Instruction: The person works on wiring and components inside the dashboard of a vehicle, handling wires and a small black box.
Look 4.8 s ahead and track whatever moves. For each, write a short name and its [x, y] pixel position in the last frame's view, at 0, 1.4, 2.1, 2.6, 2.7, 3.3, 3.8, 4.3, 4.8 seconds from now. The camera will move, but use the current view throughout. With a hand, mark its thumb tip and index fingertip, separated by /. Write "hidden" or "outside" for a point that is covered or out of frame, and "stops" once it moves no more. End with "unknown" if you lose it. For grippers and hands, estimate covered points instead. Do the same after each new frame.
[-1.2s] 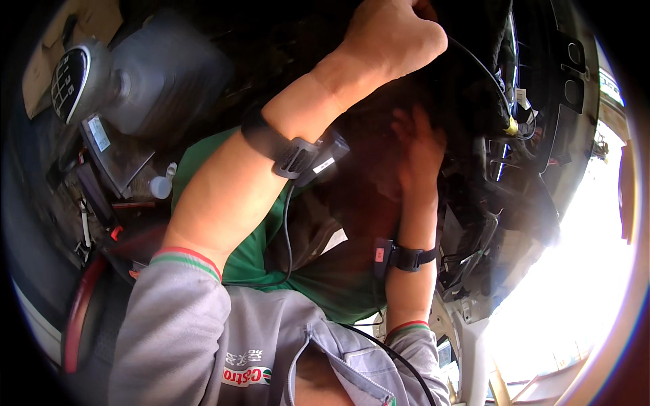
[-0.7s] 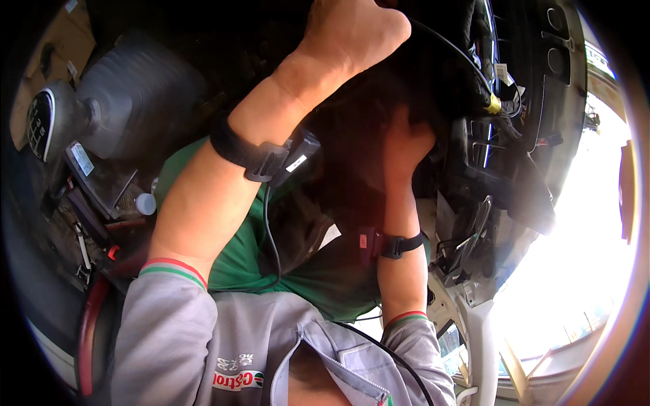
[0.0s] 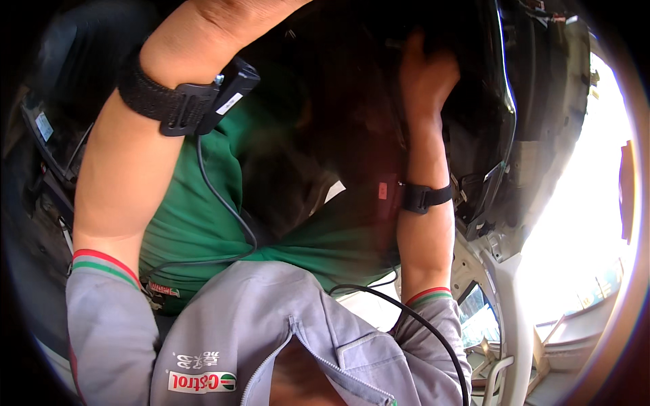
left hand: outside [400, 10]/[400, 1] [394, 11]/[402, 11] [378, 8]/[393, 0] [377, 5]/outside outside outside/[390, 4] outside outside/[429, 5]
right hand: [414, 28]/[419, 46] [401, 26]/[395, 22] [393, 26]/[389, 21] [379, 30]/[377, 27] [378, 33]/[375, 26] [370, 36]/[382, 21] [373, 31]/[374, 28] [381, 37]/[385, 27] [381, 40]/[388, 34]

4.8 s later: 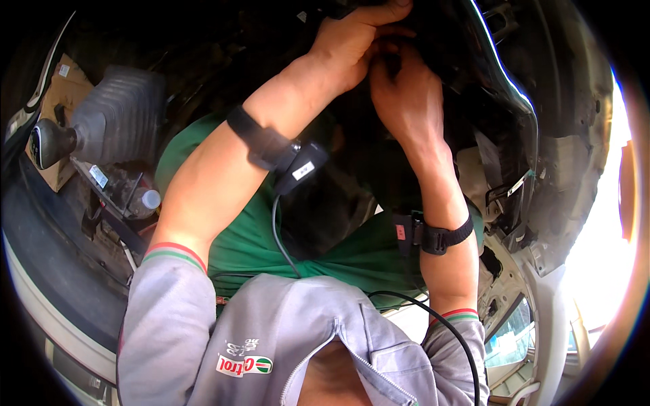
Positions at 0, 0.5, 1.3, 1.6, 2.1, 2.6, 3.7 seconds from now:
left hand: [407, 1]/[416, 10] [412, 22]/[413, 29] [428, 89]/[412, 46] [408, 66]/[398, 45] [410, 41]/[390, 36] [398, 29]/[379, 26] outside
right hand: [380, 61]/[388, 51] [386, 60]/[391, 45] [368, 70]/[376, 57] [362, 67]/[370, 55] [353, 61]/[362, 49] [335, 54]/[344, 43] [233, 133]/[246, 125]

